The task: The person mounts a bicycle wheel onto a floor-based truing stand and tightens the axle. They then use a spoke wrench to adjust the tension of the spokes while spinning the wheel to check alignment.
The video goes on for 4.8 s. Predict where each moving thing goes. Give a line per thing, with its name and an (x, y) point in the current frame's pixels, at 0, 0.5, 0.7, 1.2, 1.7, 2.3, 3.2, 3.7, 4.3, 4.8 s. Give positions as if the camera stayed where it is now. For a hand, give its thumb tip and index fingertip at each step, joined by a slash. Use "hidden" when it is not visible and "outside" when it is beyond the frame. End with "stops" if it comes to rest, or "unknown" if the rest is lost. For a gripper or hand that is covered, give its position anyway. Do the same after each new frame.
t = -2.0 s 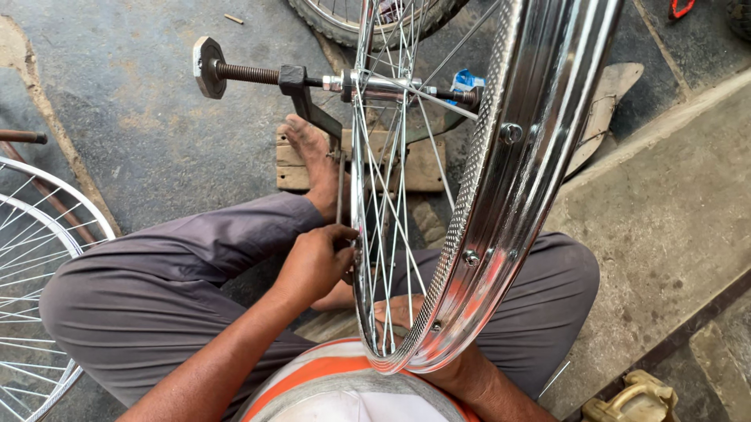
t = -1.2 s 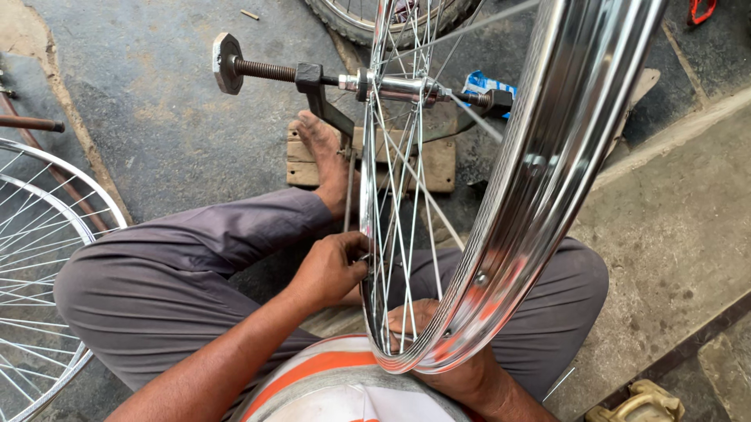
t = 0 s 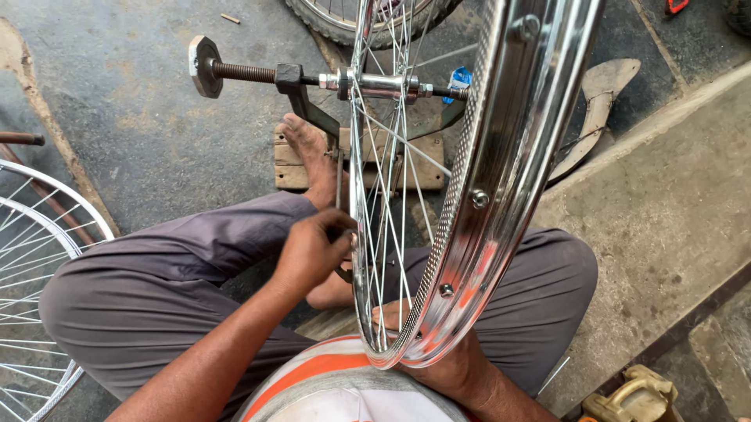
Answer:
chrome bicycle wheel: (474, 164) (477, 165) (479, 165) (474, 163) (468, 160) (478, 160) (457, 158) (436, 160) (439, 154) (451, 153)
round metal spoke wrench: (353, 239) (358, 251) (357, 242) (355, 254) (354, 247) (356, 248) (351, 258) (360, 262) (362, 260) (361, 253)
left hand: (350, 237)/(353, 226) (364, 252)/(359, 238) (371, 252)/(360, 238) (354, 257)/(358, 243) (355, 250)/(349, 240) (360, 255)/(352, 238) (344, 267)/(348, 246) (361, 355)/(362, 322) (363, 356)/(360, 325) (362, 343)/(358, 321)
right hand: (377, 358)/(382, 329) (376, 355)/(381, 327) (375, 357)/(380, 329) (376, 363)/(380, 334) (378, 355)/(385, 323) (378, 355)/(381, 330) (369, 263)/(359, 241) (370, 238)/(362, 223) (371, 243)/(370, 232) (340, 268)/(352, 256)

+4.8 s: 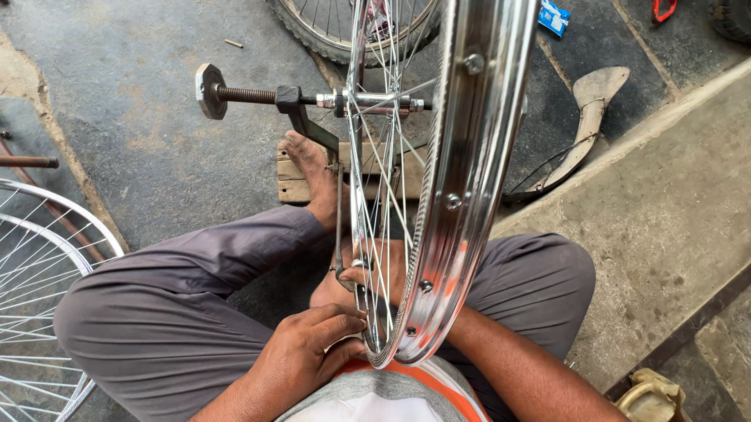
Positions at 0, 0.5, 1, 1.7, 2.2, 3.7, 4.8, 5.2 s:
chrome bicycle wheel: (444, 164) (455, 167) (468, 169) (455, 170) (457, 162) (472, 161) (458, 157) (457, 158)
round metal spoke wrench: (361, 263) (378, 249) (376, 258) (363, 279) (373, 242) (365, 248) (367, 293) (362, 293)
left hand: (363, 351)/(359, 330) (367, 361)/(362, 332) (373, 369)/(368, 341) (361, 346)/(356, 313) (363, 340)/(359, 309) (360, 335)/(358, 304) (373, 371)/(367, 341) (367, 351)/(361, 321)
right hand: (341, 278)/(353, 266) (379, 249)/(376, 240) (362, 260)/(362, 245) (363, 288)/(356, 279) (372, 242)/(375, 233) (354, 263)/(358, 251) (373, 301)/(358, 290) (345, 277)/(356, 263)

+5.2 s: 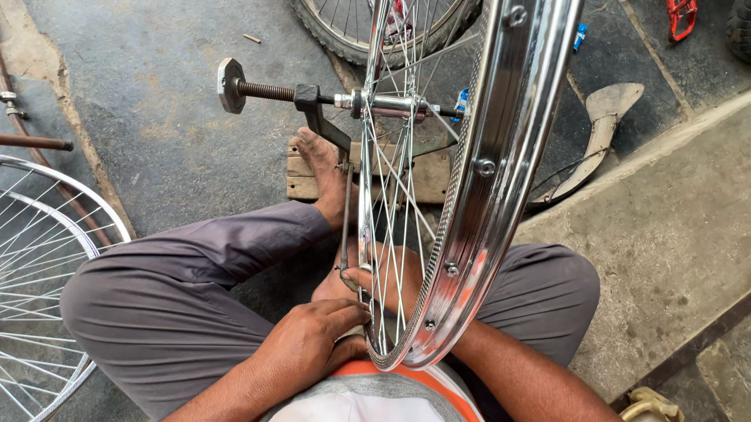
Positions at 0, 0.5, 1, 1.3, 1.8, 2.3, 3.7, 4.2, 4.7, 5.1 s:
chrome bicycle wheel: (469, 164) (469, 164) (473, 164) (469, 168) (477, 173) (473, 178) (474, 174) (468, 175) (451, 179) (458, 174)
round metal spoke wrench: (365, 293) (368, 284) (366, 275) (394, 238) (379, 254) (376, 260) (377, 252) (371, 254) (364, 264) (366, 260)
left hand: (368, 351)/(364, 320) (372, 362)/(363, 331) (370, 353)/(364, 319) (369, 365)/(365, 327) (366, 350)/(366, 322) (363, 349)/(365, 322) (359, 318)/(362, 292) (360, 312)/(362, 286) (358, 319)/(359, 294) (361, 320)/(361, 295)
right hand: (349, 276)/(361, 263) (374, 296)/(358, 279) (364, 274)/(359, 265) (395, 241)/(398, 223) (368, 258)/(365, 251) (364, 264)/(368, 256) (378, 252)/(382, 238) (369, 265)/(372, 249) (365, 266)/(363, 259) (364, 262)/(360, 254)

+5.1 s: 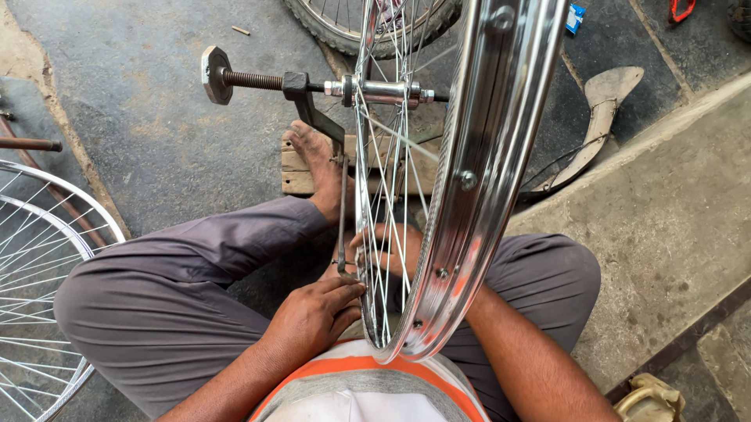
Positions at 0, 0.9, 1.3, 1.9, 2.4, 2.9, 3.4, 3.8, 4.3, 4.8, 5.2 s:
chrome bicycle wheel: (455, 164) (467, 162) (472, 160) (456, 156) (456, 158) (460, 160) (484, 166) (479, 167) (481, 167) (484, 166) (476, 172)
round metal spoke wrench: (364, 254) (363, 250) (366, 241) (361, 253) (365, 249) (375, 225) (383, 227) (384, 223) (384, 228) (377, 244) (370, 242)
left hand: (361, 315)/(360, 289) (361, 327)/(360, 299) (362, 329)/(362, 301) (360, 329)/(359, 303) (361, 329)/(358, 299) (387, 380)/(373, 343) (353, 324)/(350, 297) (363, 329)/(363, 306) (375, 363)/(367, 327) (364, 336)/(362, 313) (365, 348)/(364, 322)
right hand: (362, 256)/(358, 248) (356, 258)/(361, 246) (347, 255)/(363, 242) (348, 264)/(360, 252) (354, 253)/(362, 254) (375, 224)/(374, 212) (387, 227)/(387, 217) (385, 221)/(384, 212) (385, 226)/(385, 215) (380, 244)/(383, 233) (361, 250)/(363, 240)

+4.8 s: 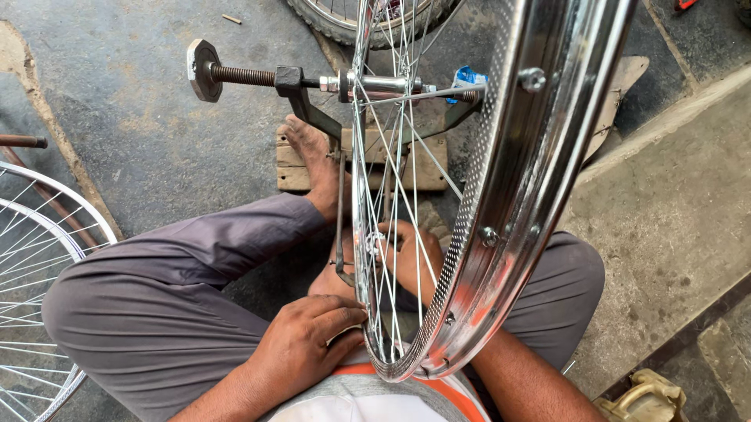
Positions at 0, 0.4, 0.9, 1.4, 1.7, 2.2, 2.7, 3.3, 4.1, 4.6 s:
chrome bicycle wheel: (488, 164) (480, 170) (483, 170) (466, 162) (467, 163) (461, 163) (478, 159) (458, 160) (488, 164) (497, 163)
round metal spoke wrench: (375, 243) (369, 241) (372, 262) (369, 284) (364, 278) (363, 275) (384, 329) (361, 278) (360, 258) (361, 256)
left hand: (363, 340)/(361, 317) (365, 353)/(363, 327) (372, 375)/(365, 341) (343, 334)/(354, 308) (370, 283)/(378, 272) (374, 276)/(361, 257) (373, 332)/(412, 305) (369, 283)/(364, 263) (355, 261)/(356, 248) (370, 265)/(358, 245)
right hand: (380, 243)/(382, 231) (360, 250)/(362, 239) (364, 275)/(371, 264) (412, 253)/(390, 247) (400, 270)/(392, 258) (407, 279)/(396, 269) (405, 288)/(397, 271) (397, 294)/(394, 268) (383, 325)/(371, 302) (377, 317)/(375, 296)

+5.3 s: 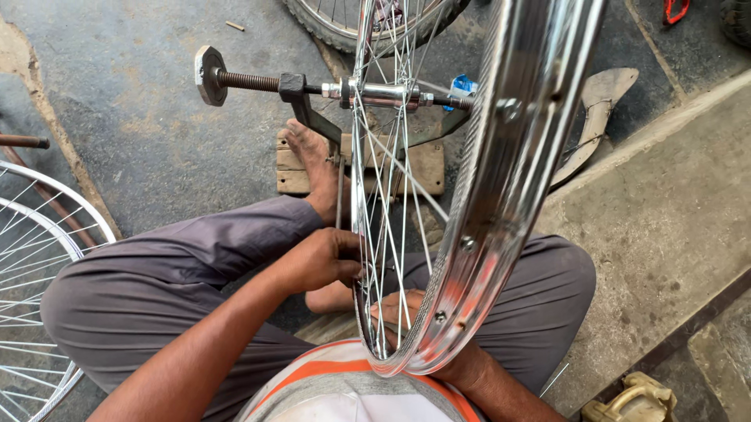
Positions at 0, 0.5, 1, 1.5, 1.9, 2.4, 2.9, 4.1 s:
round metal spoke wrench: (363, 275) (352, 244) (356, 246) (357, 257) (351, 220) (355, 238) (360, 240) (362, 258)
left hand: (360, 266)/(371, 260) (354, 245)/(352, 234) (364, 251)/(354, 241) (355, 251)/(370, 240) (347, 220)/(347, 210) (354, 240)/(364, 236) (357, 245)/(374, 244) (367, 263)/(369, 252)
right hand: (380, 346)/(376, 314) (380, 354)/(377, 324) (380, 358)/(380, 328) (380, 364)/(381, 328) (379, 361)/(384, 332) (380, 373)/(386, 345) (381, 369)/(387, 345) (385, 375)/(392, 341)

